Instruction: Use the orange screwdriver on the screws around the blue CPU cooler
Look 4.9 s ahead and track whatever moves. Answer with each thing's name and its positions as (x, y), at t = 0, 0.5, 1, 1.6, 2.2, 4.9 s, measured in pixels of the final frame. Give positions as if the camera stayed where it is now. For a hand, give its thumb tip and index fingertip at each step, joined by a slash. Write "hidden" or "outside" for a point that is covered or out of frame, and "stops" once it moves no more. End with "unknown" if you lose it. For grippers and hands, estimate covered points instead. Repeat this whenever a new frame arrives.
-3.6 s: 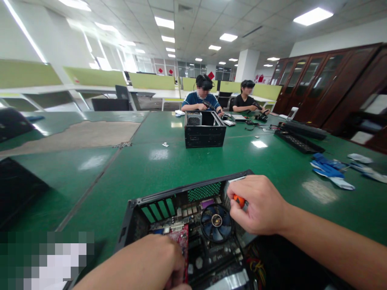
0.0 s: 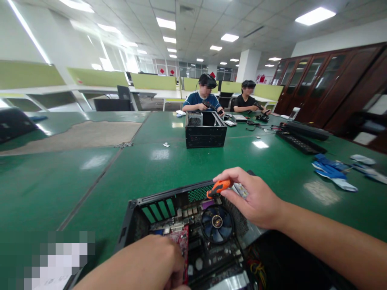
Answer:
orange and black screwdriver: (218, 188) (216, 190) (215, 191) (214, 189) (213, 191) (234, 203)
right hand: (221, 192)/(215, 185) (218, 194)/(211, 187) (217, 195)/(210, 187) (215, 192)/(202, 184) (215, 194)/(201, 188) (230, 207)/(228, 209)

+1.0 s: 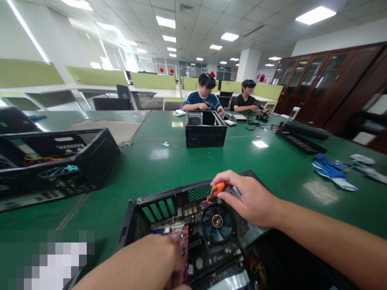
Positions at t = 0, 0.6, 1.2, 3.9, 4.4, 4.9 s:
orange and black screwdriver: (216, 191) (214, 189) (213, 191) (234, 203) (230, 206) (217, 194)
right hand: (217, 194)/(210, 187) (216, 191)/(202, 184) (215, 193)/(202, 188) (231, 206)/(228, 209) (225, 213)/(218, 207) (221, 195)/(211, 192)

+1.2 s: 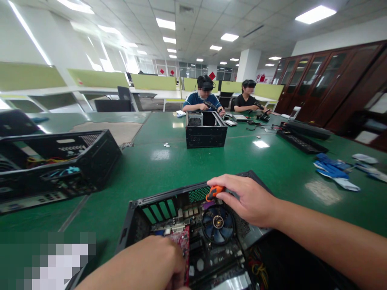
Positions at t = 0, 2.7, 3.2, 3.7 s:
orange and black screwdriver: (214, 192) (235, 204) (231, 207) (218, 195)
right hand: (216, 194)/(203, 189) (232, 207)/(229, 210) (226, 214)/(218, 208) (221, 196)/(212, 193)

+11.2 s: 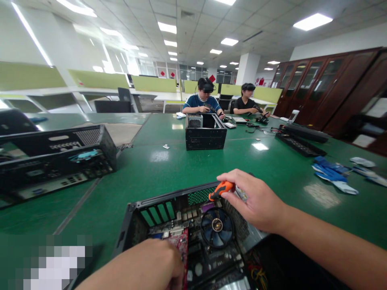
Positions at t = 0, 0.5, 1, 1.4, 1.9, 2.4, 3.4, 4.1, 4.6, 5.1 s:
orange and black screwdriver: (221, 190) (218, 192) (217, 191) (216, 192) (218, 194) (214, 195) (217, 221) (218, 222) (218, 221) (238, 203)
right hand: (224, 191)/(215, 184) (221, 195)/(211, 188) (221, 193)/(209, 185) (221, 194)/(208, 186) (215, 196)/(211, 191) (218, 196)/(202, 188) (219, 223)/(205, 216) (211, 235)/(206, 221) (217, 224)/(205, 216) (235, 209)/(232, 212)

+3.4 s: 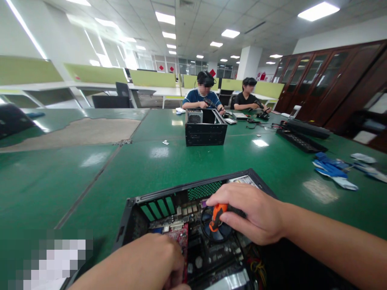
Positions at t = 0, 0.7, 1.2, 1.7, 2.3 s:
orange and black screwdriver: (217, 217) (219, 217) (219, 216) (239, 199) (237, 200)
right hand: (219, 219)/(206, 211) (211, 231)/(207, 216) (217, 219)/(206, 211) (236, 204)/(233, 207) (234, 206)/(230, 208)

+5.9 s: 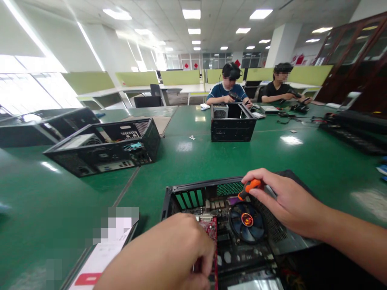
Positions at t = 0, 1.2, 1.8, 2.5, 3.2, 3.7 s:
orange and black screwdriver: (249, 188) (252, 216) (247, 209) (253, 214) stops
left hand: (198, 278)/outside (193, 261)/(195, 267) (201, 249)/(199, 260) (204, 253)/(201, 258) stops
right hand: (250, 188)/(241, 186) (255, 220)/(239, 209) (241, 213)/(239, 208) (252, 219)/(233, 204) (251, 216)/(235, 205) (247, 217)/(241, 208)

